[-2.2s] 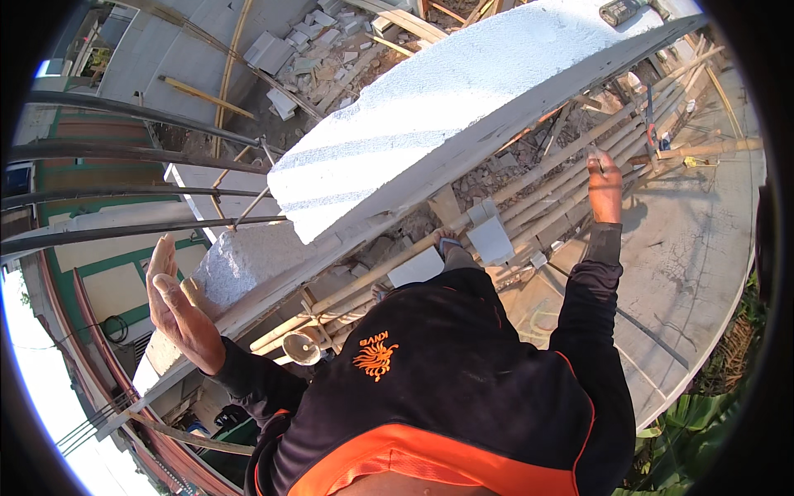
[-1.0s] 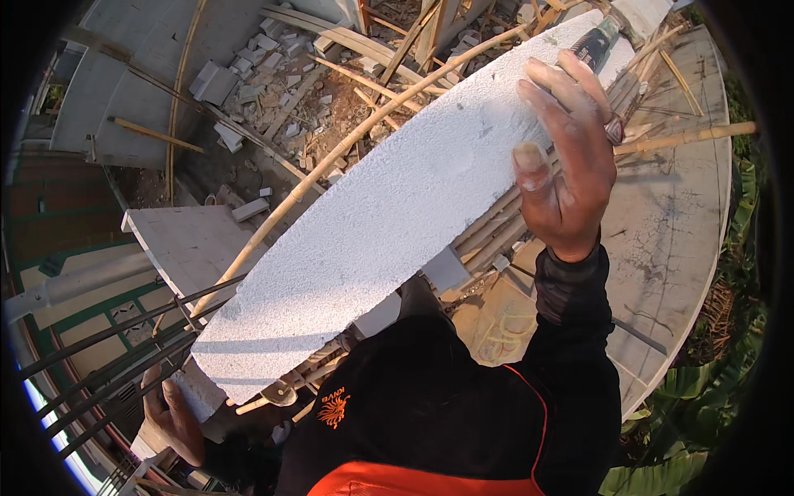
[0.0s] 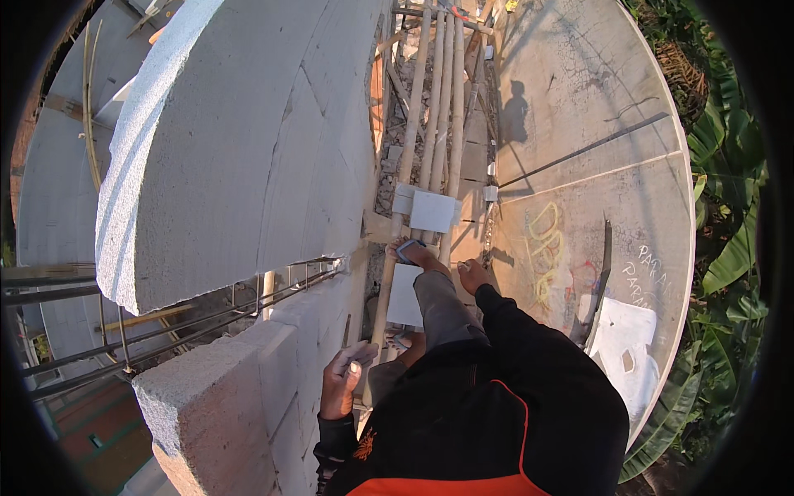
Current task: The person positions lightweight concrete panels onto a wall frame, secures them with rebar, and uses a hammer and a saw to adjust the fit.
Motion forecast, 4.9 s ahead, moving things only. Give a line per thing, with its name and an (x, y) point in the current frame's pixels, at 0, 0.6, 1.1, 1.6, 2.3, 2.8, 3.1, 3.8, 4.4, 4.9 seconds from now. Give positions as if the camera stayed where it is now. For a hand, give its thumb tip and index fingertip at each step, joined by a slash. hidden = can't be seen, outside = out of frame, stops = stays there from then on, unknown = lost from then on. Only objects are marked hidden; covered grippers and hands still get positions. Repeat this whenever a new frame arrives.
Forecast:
larger white concrete block offcut: (404, 295) (404, 295) (410, 290) (403, 291) (378, 283) (379, 266) (381, 246) (391, 186) (407, 182) (408, 167)
small square white concrete block: (433, 212) (433, 212) (433, 212) (433, 212) (429, 216) (428, 222) (440, 221) (495, 249) (516, 288) (518, 283)
left hand: (358, 367)/(366, 345) (374, 332)/(382, 342) (379, 325)/(387, 341) (376, 316)/(380, 315) (368, 315)/(347, 315) (370, 301)/(347, 300) (372, 285)/(346, 283) (372, 230)/(339, 225) (377, 217)/(340, 212) (378, 186)/(337, 182)
right hand: (457, 265)/(465, 261) (406, 259)/(415, 258) (410, 250)/(426, 255) (422, 287)/(434, 299) (436, 223)/(442, 200) (434, 231)/(440, 213) (445, 234)/(460, 219) (495, 266)/(518, 249) (513, 304)/(539, 289) (515, 298)/(541, 291)

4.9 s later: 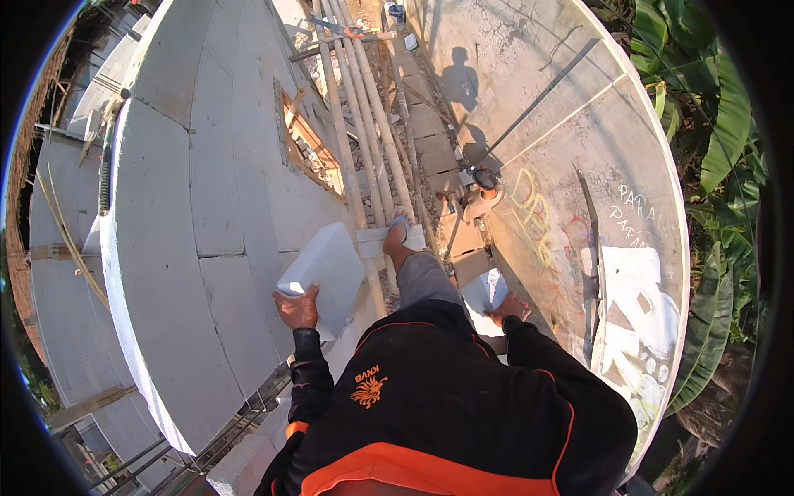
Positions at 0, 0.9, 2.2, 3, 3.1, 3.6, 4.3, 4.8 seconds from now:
larger white concrete block offcut: (324, 274) (298, 208) (329, 161) (317, 153) (315, 152) (324, 142) (353, 162) (364, 166)
small square white concrete block: (485, 299) (486, 252) (454, 128) (397, 56) (395, 56) (367, 53) (356, 60) (355, 58)
left hand: (316, 285)/(287, 291) (280, 164)/(249, 173) (289, 77)/(266, 87) (283, 57)/(265, 64) (284, 57)/(266, 64) (306, 70)/(289, 74) (329, 104)/(314, 107) (337, 115)/(321, 118)
right hand: (485, 314)/(512, 296) (482, 261)/(514, 251) (450, 140)/(481, 128) (400, 63)/(416, 49) (399, 62)/(415, 48) (372, 60)/(383, 49) (364, 66)/(370, 54) (364, 65)/(370, 53)

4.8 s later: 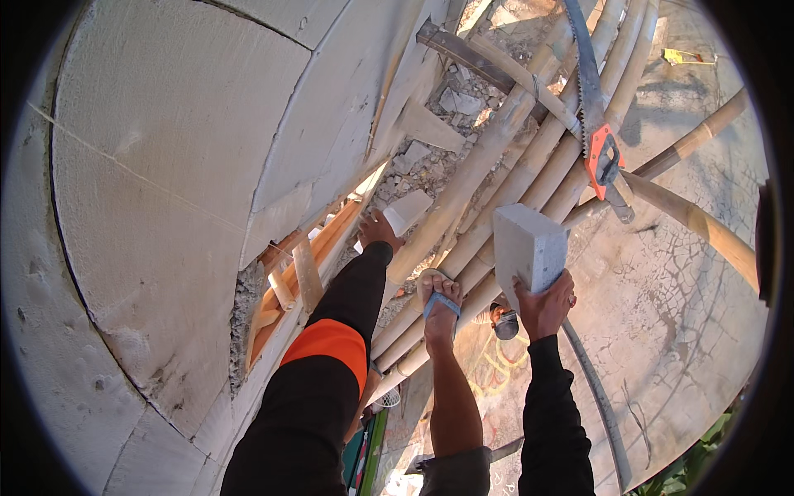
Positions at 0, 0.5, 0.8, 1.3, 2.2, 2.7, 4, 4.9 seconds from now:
larger white concrete block offcut: (407, 211) (415, 160) (415, 160) (415, 160) (415, 160) (415, 160) hidden hidden
small square white concrete block: (530, 250) (528, 251) (524, 251) (510, 205) stops
hand saw with orange handle: (592, 105) (592, 105) (592, 105) (592, 105) (605, 80) (660, 179) hidden hidden
left hand: (400, 242)/(373, 214) (413, 307)/(390, 298) (369, 370)/(359, 364) (356, 377)/(348, 374) (341, 379)/(330, 366) (324, 432)/(309, 407) (290, 481)/(299, 478) (433, 466)/(448, 458)
right hand: (520, 283)/(558, 271) (516, 282)/(556, 269) (519, 278)/(559, 256) (518, 208)/(520, 184) (599, 156)/(614, 146) (641, 305)/(630, 295) (208, 451)/(220, 438) (206, 463)/(196, 439)

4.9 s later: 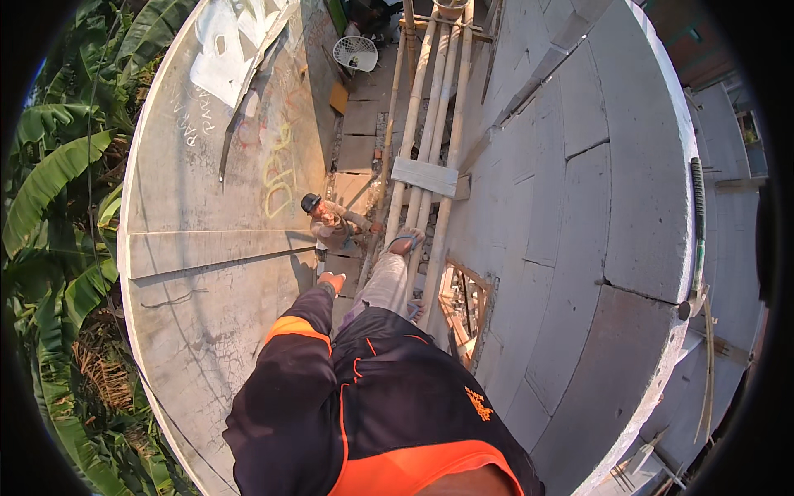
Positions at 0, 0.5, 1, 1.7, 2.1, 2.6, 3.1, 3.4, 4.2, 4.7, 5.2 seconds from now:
hand saw with orange handle: hidden (463, 324) (456, 305) (450, 307) (450, 321) (461, 332) (474, 346) (475, 344) (476, 337) (445, 344) hidden
bundle of thin tie wire: hidden hidden hidden hidden hidden (636, 321) (558, 478) (556, 485) (560, 473) stops
left hand: (343, 274)/(337, 281) (344, 245)/(335, 250) (330, 219)/(338, 235) (341, 220)/(342, 218) (364, 202)/(366, 199) (614, 248)/(625, 255) (606, 447)/(608, 457) (601, 448)/(610, 451) (607, 441)/(614, 446) (614, 441)/(620, 442) (610, 448)/(619, 450)
right hand: (473, 395)/(473, 399) (477, 348)/(477, 357) (467, 316)/(465, 319) (464, 327)/(466, 327) (454, 348)/(465, 349) (457, 353)/(457, 354) (460, 366)/(455, 365) (456, 364)/(451, 365) (462, 361)/(456, 361) (448, 375)/(446, 375) (407, 412)/(405, 413)

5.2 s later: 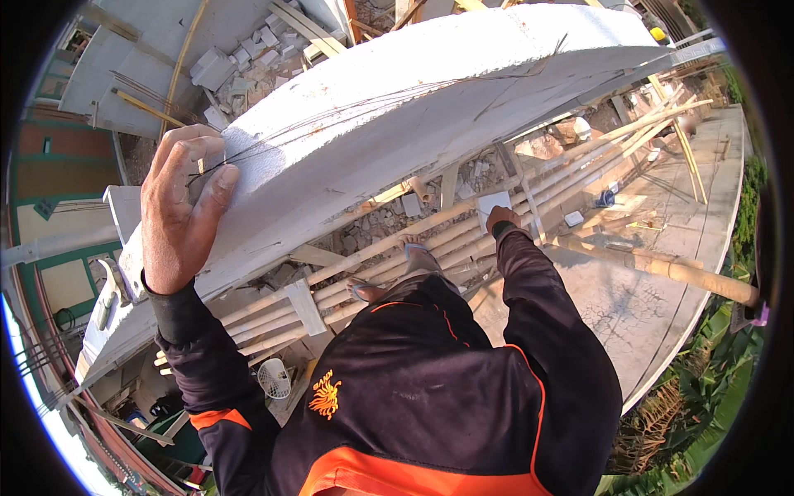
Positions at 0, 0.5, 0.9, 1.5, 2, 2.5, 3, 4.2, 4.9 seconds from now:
hand saw with orange handle: hidden hidden hidden hidden hidden hidden hidden (305, 352) (198, 420)
bundle of thin tie wire: (366, 108) (303, 121) (303, 121) hidden hidden hidden hidden hidden hidden
left hand: (229, 173)/(218, 150) (347, 368)/(346, 341) (243, 406)/(220, 386) (317, 387)/(317, 387) (277, 405)/(280, 404) (135, 397)/(136, 395) (84, 346)/(80, 340) (78, 345)/(71, 314) (80, 342)/(75, 323)
right hand: (492, 221)/(496, 219) (474, 225)/(476, 221) (413, 238)/(415, 234) (420, 210)/(422, 193) (384, 224)/(389, 213) (338, 258)/(342, 247) (316, 284)/(324, 274) (299, 354)/(298, 357) (217, 438)/(230, 430)

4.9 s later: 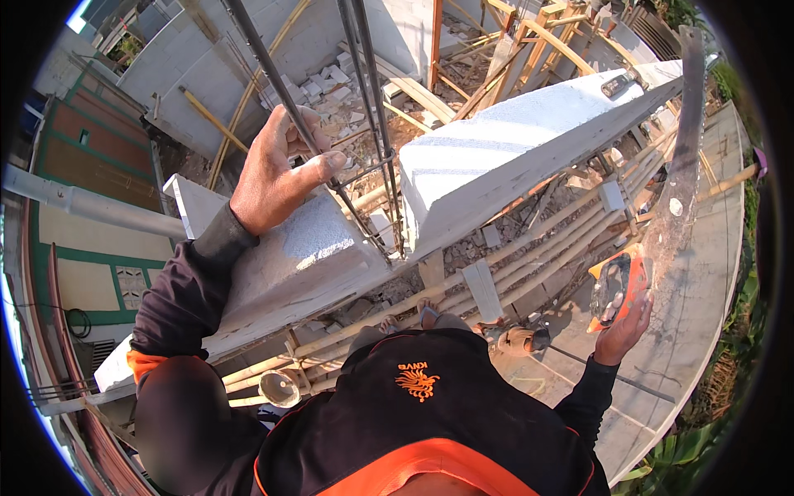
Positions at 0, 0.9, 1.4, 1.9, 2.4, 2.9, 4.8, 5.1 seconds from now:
hand saw with orange handle: (670, 211) (492, 215) (486, 216) (522, 199) (589, 212) (611, 234) (447, 233) (511, 212)
left hand: (341, 162)/(321, 128) (342, 143)/(328, 115) (343, 143)/(328, 115) (343, 146)/(330, 113) (344, 148)/(333, 114) (345, 147)/(329, 116) (336, 131)/(313, 105) (339, 134)/(316, 105)
right hand: (637, 300)/(637, 286) (539, 360)/(547, 334) (534, 358)/(546, 330) (549, 372)/(552, 335) (547, 384)/(558, 347) (536, 399)/(557, 363) (464, 354)/(483, 325) (479, 376)/(496, 345)

